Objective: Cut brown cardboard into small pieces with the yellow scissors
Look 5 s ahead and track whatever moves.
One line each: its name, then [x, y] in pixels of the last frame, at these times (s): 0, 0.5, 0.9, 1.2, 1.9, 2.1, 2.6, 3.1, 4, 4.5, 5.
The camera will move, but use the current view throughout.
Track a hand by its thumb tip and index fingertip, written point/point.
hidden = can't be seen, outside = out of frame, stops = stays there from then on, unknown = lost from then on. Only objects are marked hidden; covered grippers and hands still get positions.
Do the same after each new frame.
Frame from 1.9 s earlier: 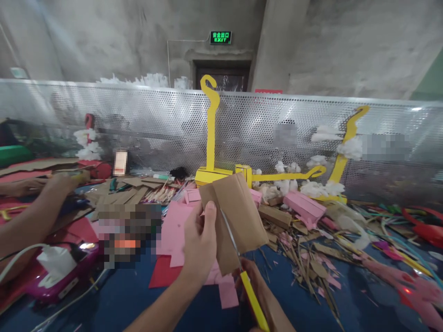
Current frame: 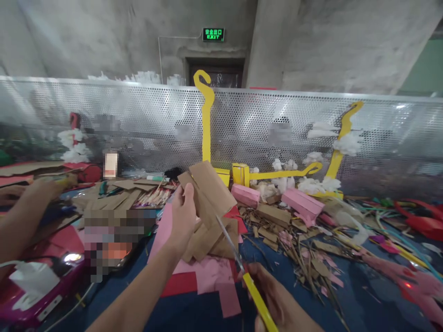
yellow-handled scissors: [245, 273] [263, 271] [263, 271] [263, 271] [263, 271] [263, 271] [261, 263] [260, 259] [280, 236] [288, 233] [259, 250]
stack of narrow brown cardboard strips: [197, 201] [221, 235] [239, 265] [238, 272] [223, 243] [226, 243] [228, 237] [224, 228] [225, 253] [233, 249] [233, 240]
wide brown cardboard piece: [215, 189] [249, 233] [275, 248] [282, 261] [277, 246] [282, 245] [278, 240] stops
left hand: [191, 185]/[195, 184] [223, 210]/[225, 210] [243, 231]/[245, 232] [244, 232]/[242, 240] [224, 214]/[223, 209] [227, 216]/[226, 213] [233, 225]/[230, 215] [227, 217]/[224, 205] [231, 246]/[227, 240] [239, 258]/[234, 251] [244, 232]/[244, 235]
right hand: [253, 311]/[243, 279] [268, 251]/[265, 241] [265, 262]/[254, 248] [268, 262]/[261, 256] [275, 239]/[268, 226] [279, 235]/[276, 220] [268, 273]/[267, 270] [273, 267]/[271, 271] [283, 246]/[274, 237] [286, 243]/[279, 236] [270, 259]/[269, 266]

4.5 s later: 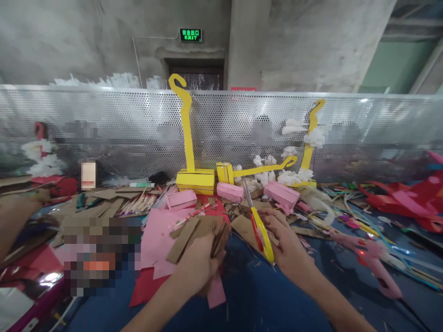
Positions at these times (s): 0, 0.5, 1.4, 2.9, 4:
yellow-handled scissors: [258, 221] [238, 241] stops
stack of narrow brown cardboard strips: [217, 243] [212, 235] [235, 245] [242, 250] [237, 236]
left hand: [222, 251]/[218, 245] [221, 226]/[223, 229] unknown
right hand: [261, 231]/[255, 225] [252, 248]/[250, 254] [253, 266]/[238, 257] [250, 232]/[239, 226] [255, 238]/[254, 230]

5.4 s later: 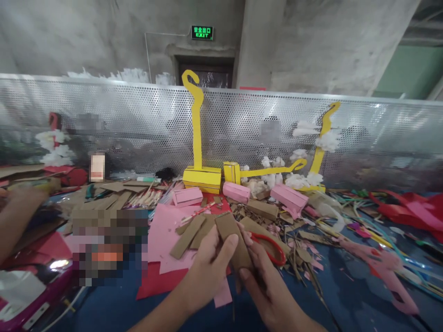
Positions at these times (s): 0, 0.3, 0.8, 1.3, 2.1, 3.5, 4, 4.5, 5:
yellow-handled scissors: [258, 242] [258, 242] [258, 242] [250, 250] [270, 241] [256, 252] stops
stack of narrow brown cardboard strips: [234, 244] [232, 244] [235, 236] [218, 221] [209, 214] [198, 207] [198, 207] [206, 212] [206, 213]
left hand: [234, 235]/[241, 226] [231, 233]/[237, 227] [239, 236]/[240, 223] [215, 221]/[217, 213] [205, 213]/[209, 204] [199, 207]/[200, 201] [199, 207]/[201, 200] [206, 215]/[209, 205] [207, 217]/[211, 207]
right hand: [245, 267]/[242, 231] [242, 266]/[236, 234] [248, 249]/[243, 238] [255, 254]/[254, 238] [261, 249]/[265, 229] [249, 265]/[256, 251] [249, 264]/[261, 260] [244, 266]/[255, 253] [247, 263]/[260, 255]

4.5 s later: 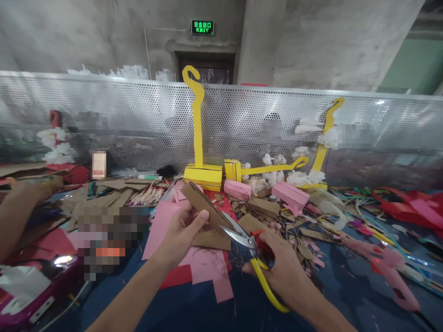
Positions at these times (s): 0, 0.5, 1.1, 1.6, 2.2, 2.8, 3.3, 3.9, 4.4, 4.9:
stack of narrow brown cardboard strips: [208, 209] [208, 210] [216, 218] [208, 213] [211, 214] [213, 218] [212, 217] [216, 222] [222, 229] [223, 230]
left hand: [208, 212]/[210, 202] [209, 214]/[212, 205] [215, 220]/[219, 212] [209, 216]/[214, 205] [215, 221]/[218, 211] [216, 225]/[221, 217] [216, 224]/[221, 216] [218, 227]/[222, 220] [228, 236]/[229, 224] [226, 235]/[228, 224]
right hand: [245, 263]/[257, 250] [249, 260]/[261, 253] [248, 254]/[269, 259] [251, 258]/[258, 243] [251, 256]/[266, 255] [248, 259]/[260, 253] [249, 260]/[259, 249] [252, 254]/[270, 259] [245, 262]/[262, 258] [246, 260]/[264, 257]

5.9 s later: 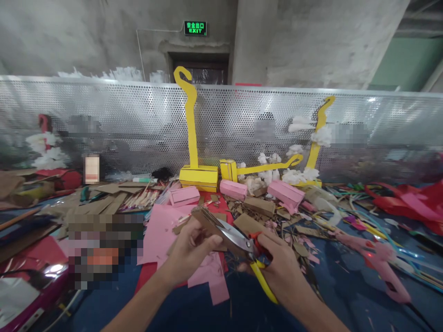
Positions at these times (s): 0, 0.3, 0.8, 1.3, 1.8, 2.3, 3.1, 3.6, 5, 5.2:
yellow-handled scissors: [252, 253] [250, 255] [249, 255] [250, 256] [250, 258] [251, 258] [268, 235] [266, 238] hidden [252, 252]
stack of narrow brown cardboard strips: [215, 231] [220, 238] [220, 238] [223, 241] [225, 247] [226, 248] [204, 214] [223, 232] hidden [206, 253]
left hand: [220, 237]/[222, 227] [226, 245]/[227, 235] [226, 247]/[228, 238] [228, 251]/[229, 243] [231, 257]/[234, 248] [239, 258]/[242, 256] [206, 214]/[206, 208] [219, 224]/[214, 217] unknown
right hand: [241, 259]/[260, 260] [237, 265]/[255, 259] [235, 267]/[257, 261] [234, 266]/[260, 264] [235, 267]/[260, 264] [237, 264]/[259, 264] [253, 238]/[255, 240] [245, 244]/[250, 246] unknown

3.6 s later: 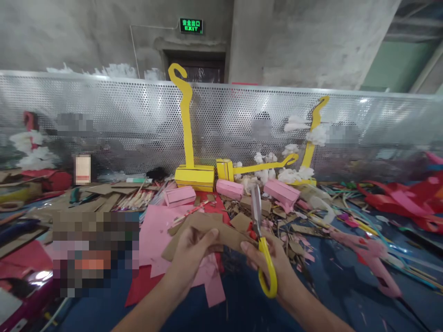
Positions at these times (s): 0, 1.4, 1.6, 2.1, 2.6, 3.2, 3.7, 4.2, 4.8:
yellow-handled scissors: [262, 238] hidden [249, 253] [251, 251] [250, 251] [251, 251] [248, 253] [246, 257] [245, 259]
stack of narrow brown cardboard strips: [219, 232] hidden [202, 255] [195, 259] [194, 260] [194, 257] [195, 260] stops

